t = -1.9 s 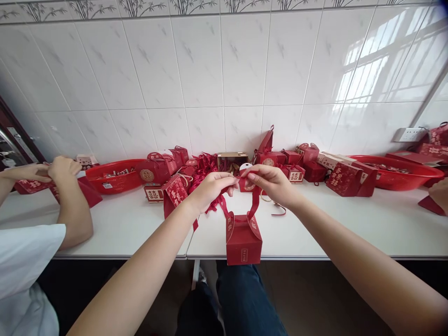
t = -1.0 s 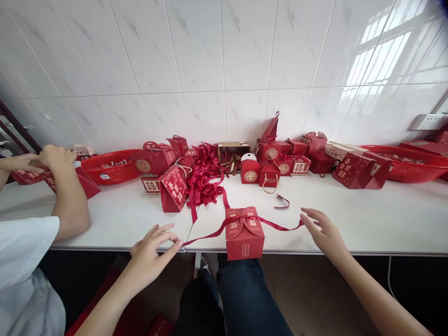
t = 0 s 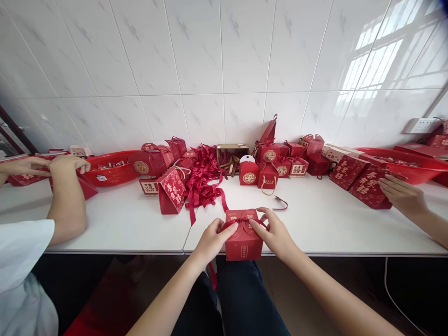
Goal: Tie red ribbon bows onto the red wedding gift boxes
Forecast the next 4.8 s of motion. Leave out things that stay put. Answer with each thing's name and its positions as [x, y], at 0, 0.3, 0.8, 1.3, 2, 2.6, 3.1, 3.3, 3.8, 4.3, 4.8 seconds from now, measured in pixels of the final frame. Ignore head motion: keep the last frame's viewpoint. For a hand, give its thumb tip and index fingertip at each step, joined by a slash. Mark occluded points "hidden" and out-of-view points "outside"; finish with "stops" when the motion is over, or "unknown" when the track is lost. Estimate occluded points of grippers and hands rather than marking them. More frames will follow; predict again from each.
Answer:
red gift box with square double-happiness label: [243, 236] [242, 242] [247, 250] [251, 245] [250, 245] [245, 242] [243, 238] [242, 238] [245, 234] [302, 153] [283, 149]
red satin ribbon: [243, 222] [245, 226] [238, 224] [249, 218] [250, 221] [246, 223] [242, 221] [240, 222] [244, 217] [304, 140] [282, 142]
left hand: [236, 223]/[226, 231] [224, 221]/[209, 235] [239, 228]/[244, 231] [238, 228]/[250, 220] [243, 226]/[245, 229] [238, 226]/[224, 229] [232, 212]/[223, 221] [227, 213]/[219, 220] [228, 213]/[226, 210] [228, 213]/[227, 202] [225, 220]/[225, 207]
right hand: [252, 219]/[256, 212] [270, 227]/[284, 239] [259, 214]/[263, 225] [249, 228]/[250, 231] [252, 228]/[256, 227] [262, 228]/[268, 226] [262, 227]/[268, 234] [261, 230]/[267, 239] [256, 253]/[255, 206] [297, 161]/[323, 149] [274, 150]/[291, 145]

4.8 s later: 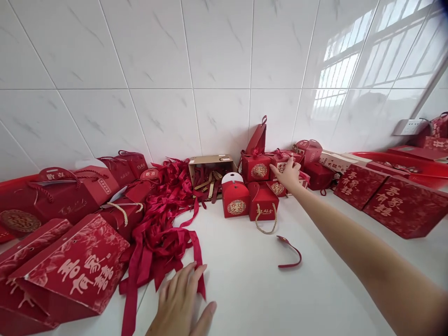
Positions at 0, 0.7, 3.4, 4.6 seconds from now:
red gift box with gold rope handles: [263, 203] [263, 203] [263, 203] outside
left hand: [203, 303]/[204, 270] [204, 299]/[203, 269] outside outside
right hand: [270, 165]/[290, 156] [271, 172]/[291, 160] [314, 234]/[319, 234] [347, 255]/[344, 268]

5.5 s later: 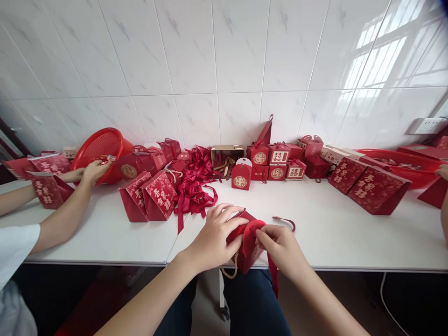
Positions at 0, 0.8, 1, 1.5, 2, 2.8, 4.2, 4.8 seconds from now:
red gift box with gold rope handles: [247, 243] [250, 247] [249, 244] [240, 252] [236, 256] [232, 254] [234, 247] [231, 245]
red satin ribbon: [272, 269] [267, 256] [266, 247] [261, 244] [265, 261] [261, 256] [247, 230] [245, 226]
left hand: [241, 233]/[250, 226] [241, 217]/[245, 218] [237, 217]/[236, 208] [221, 217]/[220, 217] [220, 224]/[219, 222] [224, 212]/[220, 219] [229, 220]/[226, 221] [217, 232]/[196, 245]
right hand: [255, 231]/[261, 248] [254, 220]/[250, 219] [259, 206]/[258, 214] [243, 204]/[246, 214] [231, 221]/[233, 230] [225, 222]/[225, 231] [252, 231]/[257, 244] [249, 214]/[262, 223]

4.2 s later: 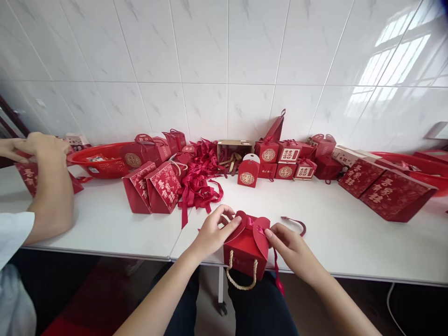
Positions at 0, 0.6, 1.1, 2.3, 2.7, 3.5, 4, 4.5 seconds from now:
red gift box with gold rope handles: [246, 246] [243, 244] [238, 246] [238, 253] [236, 266] [238, 266] [247, 273] [256, 277]
red satin ribbon: [258, 229] [256, 224] [250, 229] [257, 224] [254, 222] [260, 210] [265, 211] [262, 174]
left hand: [240, 217]/[235, 218] [226, 229]/[202, 242] [219, 227]/[204, 236] [195, 191]/[195, 188] [209, 167]/[213, 165] [231, 155]/[237, 158] [238, 139]/[242, 157] [265, 171]/[257, 188]
right hand: [264, 230]/[268, 244] [261, 212]/[274, 222] [269, 217]/[280, 231] [288, 202]/[289, 197] [284, 163]/[281, 176] [272, 157]/[273, 162] [291, 131]/[281, 137] [267, 164]/[256, 167]

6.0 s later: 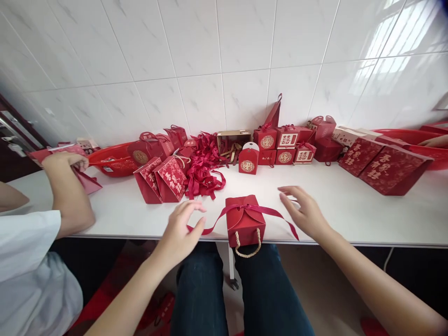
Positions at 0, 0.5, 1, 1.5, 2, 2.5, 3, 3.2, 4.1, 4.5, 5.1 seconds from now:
red gift box with gold rope handles: [245, 221] [246, 221] [251, 221] [251, 235] [253, 235] [256, 233] [254, 233] [252, 233] [253, 216] [321, 134] [305, 137]
red satin ribbon: [244, 208] [246, 210] [248, 210] [248, 209] [250, 209] [251, 217] [253, 217] [252, 218] [254, 201] [327, 121] [307, 126]
left hand: [202, 219]/[204, 215] [234, 210]/[226, 202] [218, 218]/[217, 223] [240, 208]/[250, 202] [243, 215]/[254, 215] [249, 219]/[237, 222] [243, 210]/[242, 221] [240, 207]/[230, 221] [237, 194]/[234, 189] [244, 185]/[241, 179] [243, 186]/[240, 181]
right hand: [280, 196]/[276, 192] [255, 205]/[256, 199] [273, 207]/[277, 217] [251, 207]/[254, 216] [253, 216]/[257, 217] [263, 218]/[256, 220] [274, 218]/[262, 214] [277, 224]/[264, 216] [268, 233]/[264, 197] [317, 136]/[338, 127] [286, 154]/[294, 145]

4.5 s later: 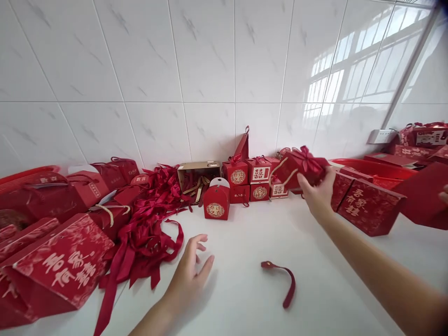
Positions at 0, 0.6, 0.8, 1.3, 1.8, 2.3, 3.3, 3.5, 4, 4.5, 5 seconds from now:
red gift box with gold rope handles: [301, 173] [282, 171] stops
red satin ribbon: [305, 159] [282, 160] stops
red gift box with rounded flaps and round gold emblem: [216, 202] [216, 202] [216, 202] [216, 202] [216, 202] [216, 202] [214, 210] [211, 218] [203, 241] [208, 252] [206, 261]
short dark red strap: [288, 277] [288, 277] [288, 277] [264, 266] [243, 256] outside hidden hidden hidden hidden hidden
left hand: [212, 253]/[207, 240] [211, 255]/[207, 242] [203, 248]/[200, 239] [195, 252]/[186, 231] [193, 251]/[186, 233] [188, 244]/[179, 236] [190, 247]/[180, 236] [195, 247]/[184, 234] [178, 239]/[182, 234] [186, 241]/[190, 235] [187, 248]/[192, 239]
right hand: [298, 176]/[318, 165] [265, 196]/[272, 183] [233, 201]/[237, 186] [248, 284]/[244, 268] [238, 305]/[234, 274] outside [214, 219]/[223, 199] [218, 219]/[220, 206] [227, 236]/[234, 212] [230, 222]/[221, 225] [214, 238]/[211, 232]

